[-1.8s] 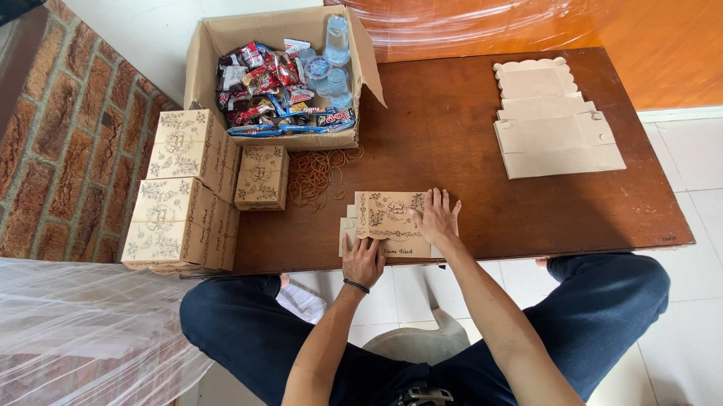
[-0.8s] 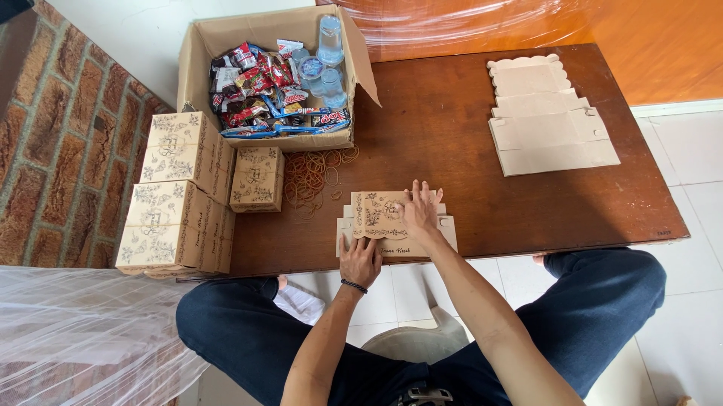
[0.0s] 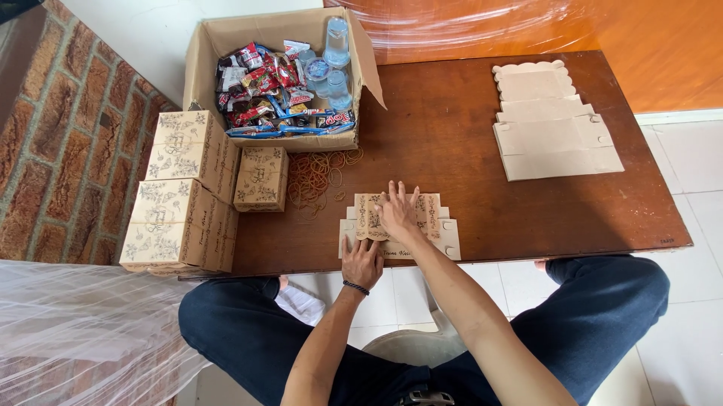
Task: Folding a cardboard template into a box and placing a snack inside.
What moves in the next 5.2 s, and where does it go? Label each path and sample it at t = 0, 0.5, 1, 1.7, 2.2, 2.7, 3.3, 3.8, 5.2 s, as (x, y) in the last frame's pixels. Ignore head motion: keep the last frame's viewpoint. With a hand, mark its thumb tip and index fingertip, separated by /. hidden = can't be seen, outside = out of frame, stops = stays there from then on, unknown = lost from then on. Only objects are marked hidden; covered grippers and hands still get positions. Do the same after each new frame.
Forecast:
floral-printed cardboard box template: (399, 226) (399, 224) (399, 218) (399, 222) (401, 223) (400, 224) (399, 212) stops
left hand: (378, 253)/(379, 242) (379, 253)/(381, 237) (379, 255)/(382, 240) (378, 254)/(384, 238) (377, 253)/(386, 240) (375, 251)/(381, 227) (377, 249)/(382, 227) (383, 249)/(378, 227) (401, 252)/(388, 257)
right hand: (377, 208)/(383, 197) (365, 208)/(370, 196) (356, 222)/(355, 206) (407, 253)/(402, 228) (414, 234)/(409, 209) (412, 225)/(401, 197) (427, 186)/(433, 148) (442, 274)/(443, 243) (416, 254)/(422, 248)

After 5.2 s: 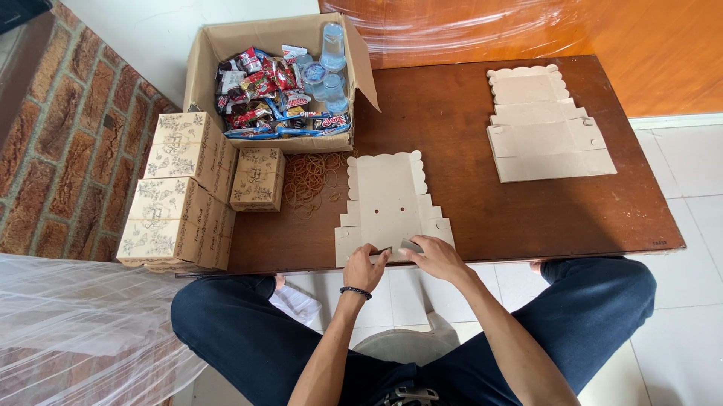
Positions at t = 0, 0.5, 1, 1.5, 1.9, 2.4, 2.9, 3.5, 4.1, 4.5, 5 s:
left hand: (390, 251)/(378, 256) (373, 249)/(366, 252) (361, 244)/(358, 247) (397, 252)/(385, 219) (403, 254)/(403, 256) (400, 249)/(399, 250) (406, 253)/(402, 245) (411, 253)/(410, 249) stops
right hand: (402, 252)/(409, 246) (417, 246)/(424, 252) (423, 241)/(432, 250) (425, 240)/(433, 250) (426, 225)/(434, 241) (440, 231)/(440, 236) (422, 245)/(424, 251) (417, 241)/(422, 250) (416, 241)/(416, 247) (413, 242)/(419, 250) (410, 244)/(414, 250)

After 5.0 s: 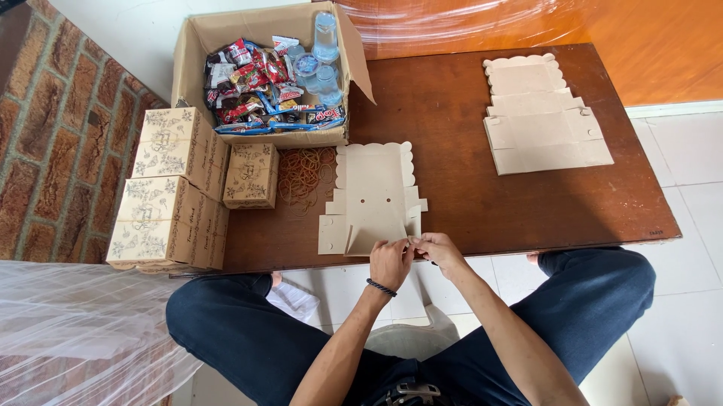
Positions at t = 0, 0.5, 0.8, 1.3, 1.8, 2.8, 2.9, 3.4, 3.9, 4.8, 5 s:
floral-printed cardboard box template: (375, 204) (373, 203) (373, 203) (372, 203) (375, 202) (378, 199) (379, 199) (381, 199) (391, 198) (395, 196) (397, 196)
left hand: (411, 247)/(408, 243) (405, 244)/(405, 245) (401, 244)/(402, 248) (404, 244)/(403, 237) (409, 248)/(409, 234) (408, 258)/(412, 236) (405, 258)/(412, 236) (391, 246)/(398, 224) (373, 236)/(359, 211) (339, 231)/(328, 234) (342, 231)/(331, 233)
right hand: (408, 240)/(413, 245) (407, 239)/(408, 244) (411, 241)/(411, 247) (407, 241)/(405, 244) (413, 235)/(409, 238) (413, 239)/(424, 244) (414, 236)/(425, 243) (423, 232)/(431, 241) (437, 229)/(443, 237) (368, 262)/(361, 244) (372, 260)/(370, 241)

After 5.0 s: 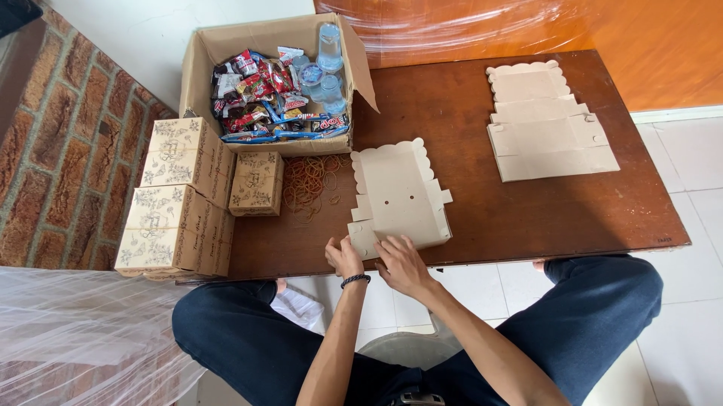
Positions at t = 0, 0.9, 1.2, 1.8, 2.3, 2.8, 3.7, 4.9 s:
left hand: (346, 237)/(335, 239) (380, 236)/(381, 240) (383, 238)/(385, 247) (376, 237)/(379, 246) (383, 240)/(384, 246) (382, 238)/(383, 244) stops
right hand: (376, 266)/(373, 246) (382, 255)/(380, 239) (381, 261)/(382, 240) (392, 255)/(383, 249) (389, 251)/(389, 242) (388, 252)/(384, 249) stops

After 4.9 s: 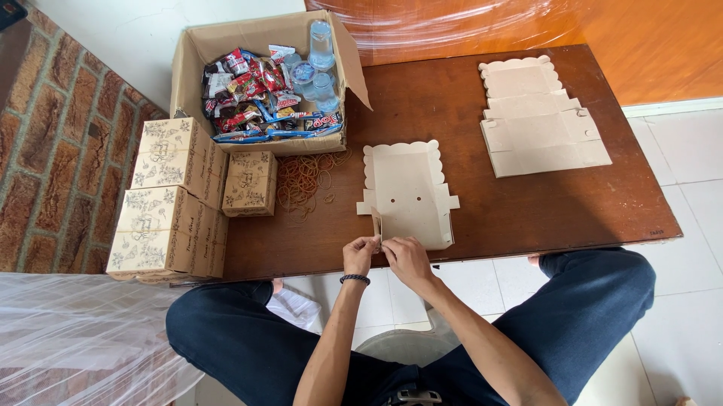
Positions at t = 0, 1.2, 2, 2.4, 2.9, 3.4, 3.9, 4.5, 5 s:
left hand: (378, 236)/(381, 238) (381, 237)/(380, 241) (383, 236)/(383, 242) (381, 235)/(381, 239) (380, 238)/(382, 238) (383, 239)/(385, 238) (378, 233)/(382, 237) (382, 233)/(376, 241) (371, 241)/(368, 252)
right hand: (385, 247)/(380, 249) (384, 245)/(384, 238) (386, 243)/(384, 241) (385, 243)/(382, 241) (385, 243)/(384, 238) (387, 242)/(385, 237) (384, 246)/(379, 239) (391, 259)/(386, 249) (401, 250)/(392, 232)

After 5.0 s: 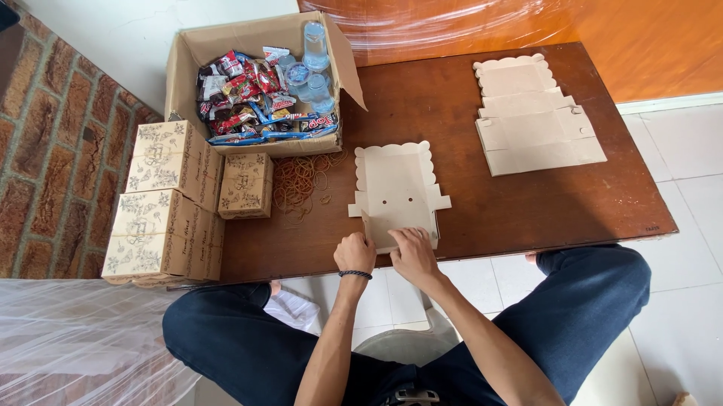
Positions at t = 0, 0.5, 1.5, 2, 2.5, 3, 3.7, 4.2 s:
left hand: (367, 242)/(365, 253) (364, 245)/(363, 254) (360, 239)/(336, 205) (379, 235)/(364, 209) (364, 199)/(342, 187) (359, 187)/(354, 185) (357, 188)/(360, 189) (356, 193)/(356, 191)
right hand: (398, 250)/(388, 232) (410, 225)/(433, 199) (427, 229)/(449, 202) (408, 232)/(412, 208) (406, 231)/(415, 214) (412, 232)/(414, 212) (423, 230)/(420, 209) (425, 230)/(423, 204)

